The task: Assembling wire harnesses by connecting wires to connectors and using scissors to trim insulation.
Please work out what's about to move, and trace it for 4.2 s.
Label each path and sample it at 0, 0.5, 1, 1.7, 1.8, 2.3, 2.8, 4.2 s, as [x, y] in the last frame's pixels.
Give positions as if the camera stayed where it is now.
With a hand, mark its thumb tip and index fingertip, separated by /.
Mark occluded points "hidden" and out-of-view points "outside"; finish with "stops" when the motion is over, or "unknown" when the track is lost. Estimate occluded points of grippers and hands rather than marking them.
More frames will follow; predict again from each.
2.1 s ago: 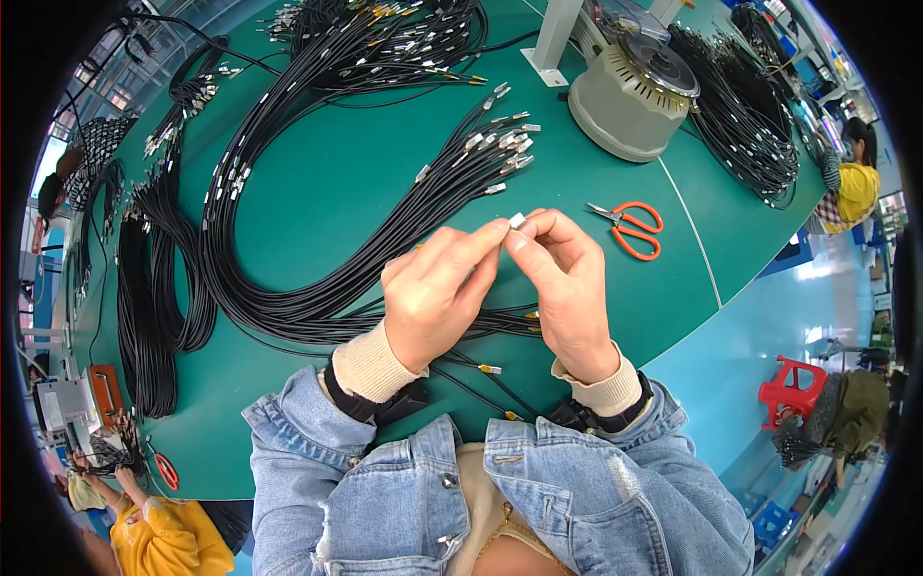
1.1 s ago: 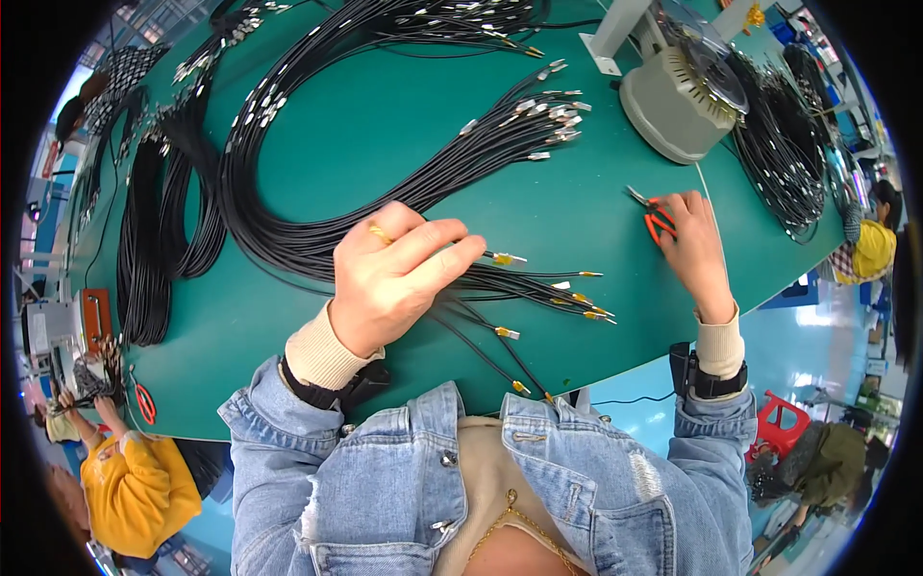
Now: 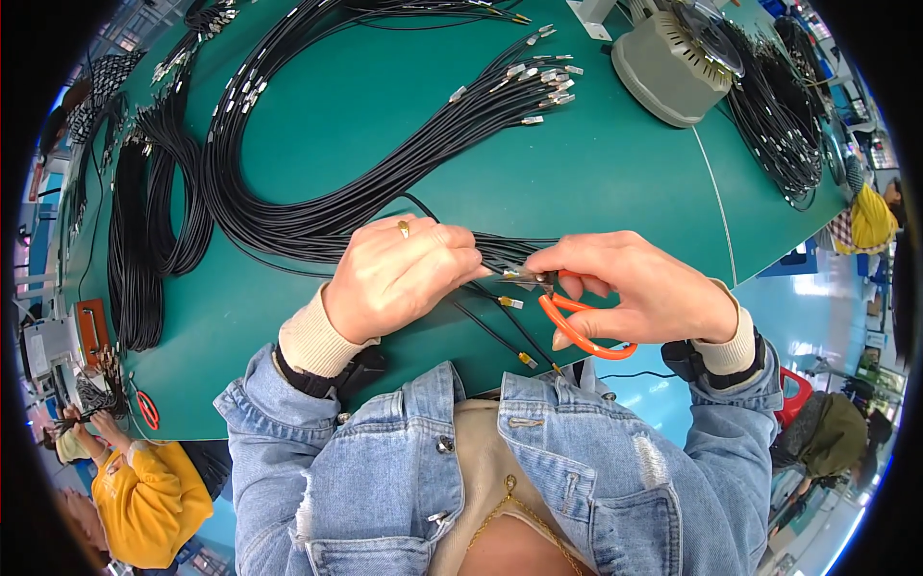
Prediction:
orange-handled scissors: [571, 311] [568, 308] [567, 310] [623, 171] [629, 170] [648, 163] stops
black cable with metal connector: [505, 272] [500, 267] [499, 267] [519, 224] [527, 188] [507, 126] [504, 133] [518, 148]
left hand: [476, 271]/[467, 259] [475, 262]/[462, 253] [475, 259]/[461, 255] [477, 219]/[498, 204] [483, 192]/[515, 174] [477, 140]/[489, 113] [487, 151]/[481, 138] [501, 150]/[506, 174]
right hand: [563, 330]/[532, 270] [557, 332]/[524, 269] [554, 335]/[524, 273] [618, 184]/[618, 155] [634, 170]/[634, 146] [512, 163]/[508, 146] [521, 155]/[516, 153] [532, 153]/[529, 158]

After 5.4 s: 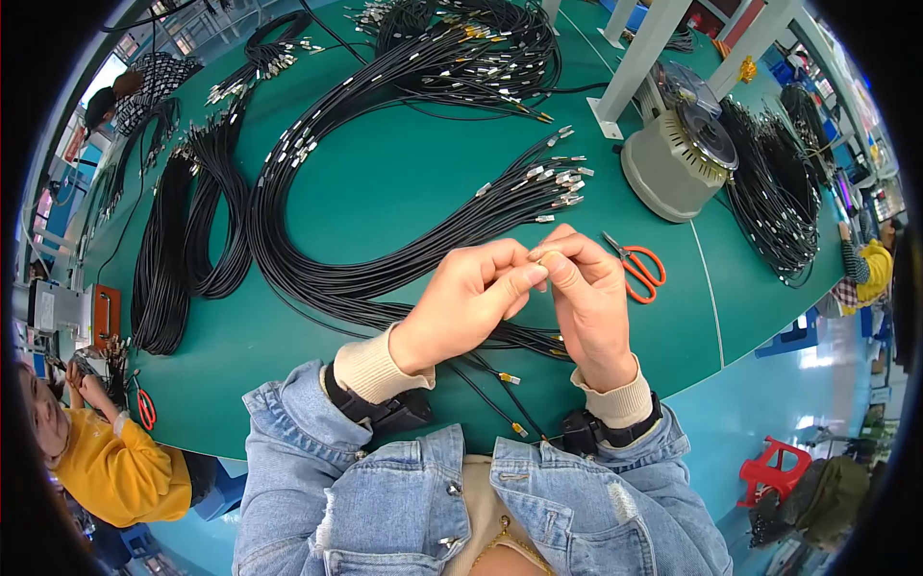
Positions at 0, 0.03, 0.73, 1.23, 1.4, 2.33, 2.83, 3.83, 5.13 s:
black cable with metal connector: [537, 264] [538, 263] [569, 323] [545, 299] stops
black cable with metal connector: hidden hidden hidden hidden hidden [441, 214] [401, 140] [456, 165] [497, 224]
left hand: [538, 267]/[537, 289] [537, 270]/[534, 288] [475, 269]/[468, 236] [402, 278]/[395, 244] [393, 284]/[389, 251] [397, 239]/[390, 244] [378, 203]/[369, 204] [415, 233]/[403, 225] [491, 238]/[492, 230]
right hand: [547, 258]/[535, 260] [548, 259]/[536, 261] [600, 335]/[589, 316] [546, 255]/[538, 237] [534, 255]/[526, 236] [533, 265]/[527, 252] [517, 235]/[510, 225] [490, 141]/[485, 143] [512, 212]/[503, 215]

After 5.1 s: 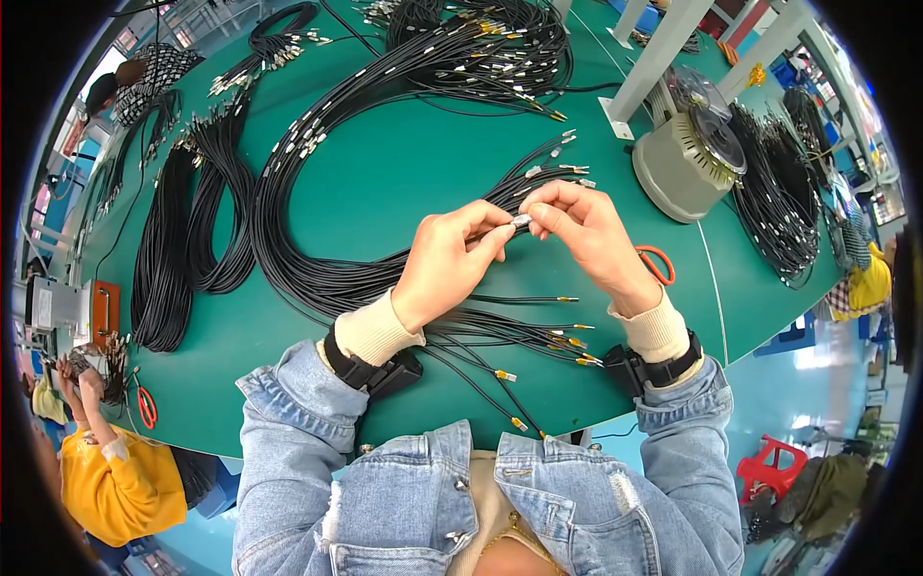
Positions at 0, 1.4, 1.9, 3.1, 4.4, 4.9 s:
black cable with metal connector: [516, 222] [498, 240] [508, 237] [506, 243] [504, 249] [499, 248]
piece of yellow tape: hidden hidden [739, 186] [504, 243] [502, 250] [498, 251]
left hand: [510, 235]/[510, 227] [493, 256]/[487, 247] [496, 253]/[492, 243] [496, 258]/[498, 241] [494, 265]/[497, 241] [488, 260]/[488, 242]
right hand: [532, 210]/[522, 213] [747, 181]/[738, 183] [750, 180]/[743, 180] [512, 251]/[515, 250] [507, 257]/[510, 257] [509, 260]/[508, 249]

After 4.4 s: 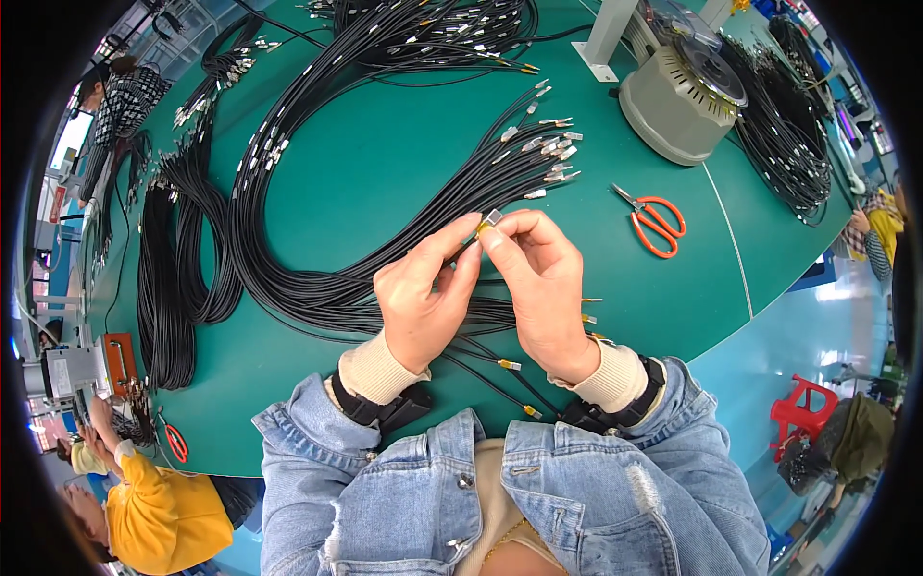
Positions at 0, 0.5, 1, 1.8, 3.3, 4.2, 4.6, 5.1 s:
black cable with metal connector: [485, 226] [478, 227] [474, 225] [476, 231] [493, 245] [526, 282] stops
black cable with metal connector: hidden hidden hidden hidden hidden hidden [531, 201] [580, 229]
piece of yellow tape: [483, 228] [478, 230] [475, 229] [476, 233] hidden [529, 282] stops
left hand: [475, 246]/[471, 220] [468, 242]/[464, 223] [467, 242]/[461, 226] [466, 242]/[468, 246] [487, 240]/[496, 264] [482, 236]/[473, 230] [482, 251]/[469, 245] [527, 263]/[519, 245]
right hand: [486, 236]/[490, 235] [489, 240]/[487, 227] [489, 241]/[486, 236] [486, 241]/[484, 241] [506, 238]/[494, 235] [568, 211]/[549, 198] [559, 174]/[537, 154] [619, 207]/[602, 202]

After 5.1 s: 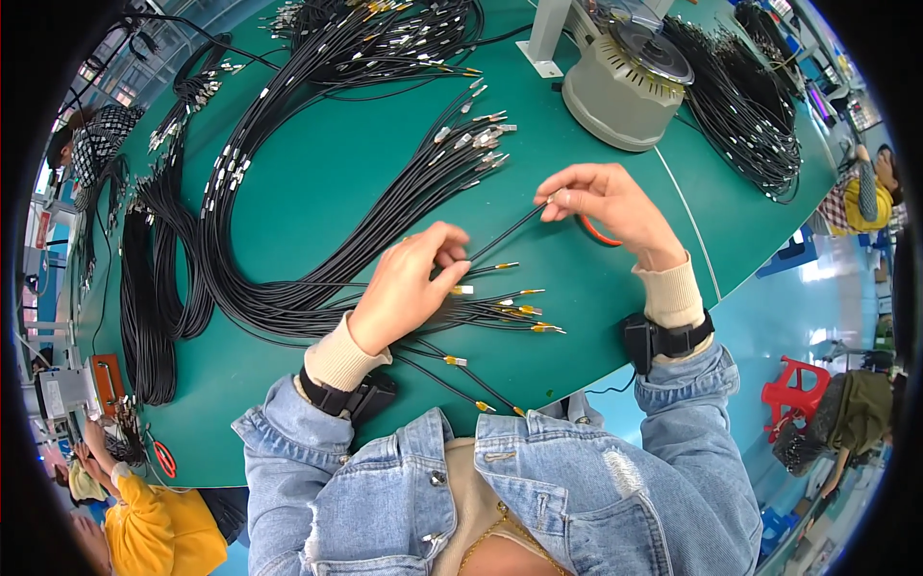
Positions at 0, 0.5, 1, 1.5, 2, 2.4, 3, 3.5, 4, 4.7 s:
black cable with metal connector: [519, 223] [550, 246] [526, 249] [527, 248] [517, 234] [516, 237] [516, 236] [522, 235] [518, 229] [523, 236]
piece of yellow tape: hidden hidden hidden [676, 88] [542, 230] [516, 237] stops
left hand: [468, 261]/[460, 244] [531, 258]/[525, 247] [514, 267]/[515, 265] [510, 267]/[506, 256] [506, 257]/[499, 251] [509, 259]/[498, 253] [510, 259]/[499, 254] [506, 258]/[507, 248] [501, 253]/[507, 231] [503, 255]/[501, 256]
right hand: [558, 197]/[541, 194] [560, 241]/[548, 236] [627, 174]/[615, 170] [684, 88]/[676, 91] [555, 243]/[555, 246] [523, 255]/[525, 254] [523, 253]/[527, 252] [525, 252]/[527, 254] [523, 255]/[523, 245] [527, 254]/[521, 253]

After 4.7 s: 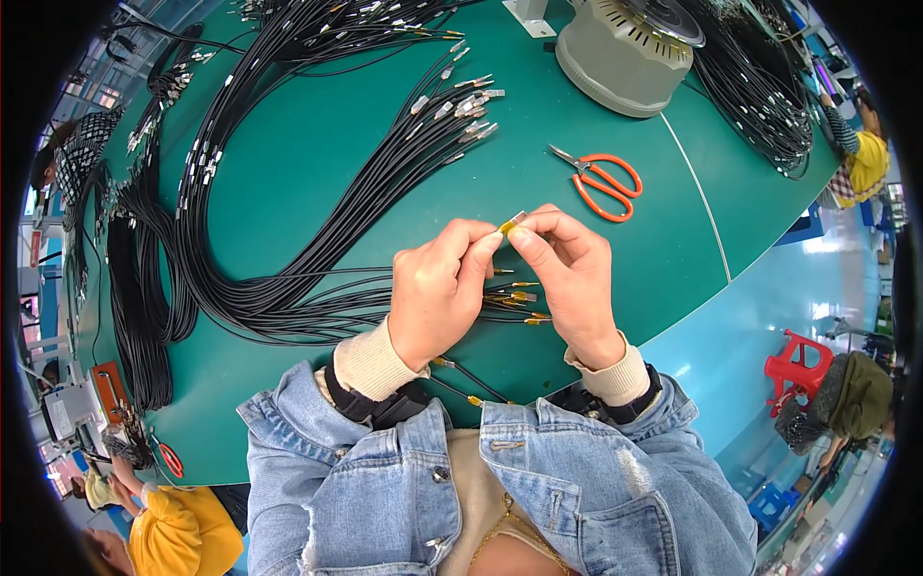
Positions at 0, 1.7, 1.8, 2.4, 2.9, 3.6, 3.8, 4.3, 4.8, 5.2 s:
orange-handled scissors: [600, 181] [600, 181] [600, 181] [600, 181] [600, 181] [600, 181] [600, 181] [600, 181] [581, 190] [408, 230]
black cable with metal connector: [508, 226] [516, 243] [515, 243] [521, 258] [538, 326] stops
black cable with metal connector: hidden hidden hidden hidden [485, 164] [539, 216] [533, 211] [505, 173] [410, 133] [387, 167]
piece of yellow tape: [508, 228] [510, 251] [509, 251] [510, 263] [534, 326] stops
left hand: [491, 238]/[489, 239] [504, 237]/[526, 270] [506, 239]/[526, 270] [510, 241]/[511, 243] [431, 183]/[422, 180] [526, 228]/[518, 218] [519, 228]/[513, 221] [500, 201]/[501, 186] [415, 158]/[423, 151] [394, 187]/[406, 181]
right hand: [518, 237]/[512, 235] [527, 240]/[504, 237] [526, 239]/[504, 237] [548, 239]/[530, 241] [557, 197]/[548, 192] [547, 186]/[535, 189] [598, 149]/[583, 150] [626, 142]/[620, 135] [606, 181]/[600, 147] [512, 212]/[486, 143]

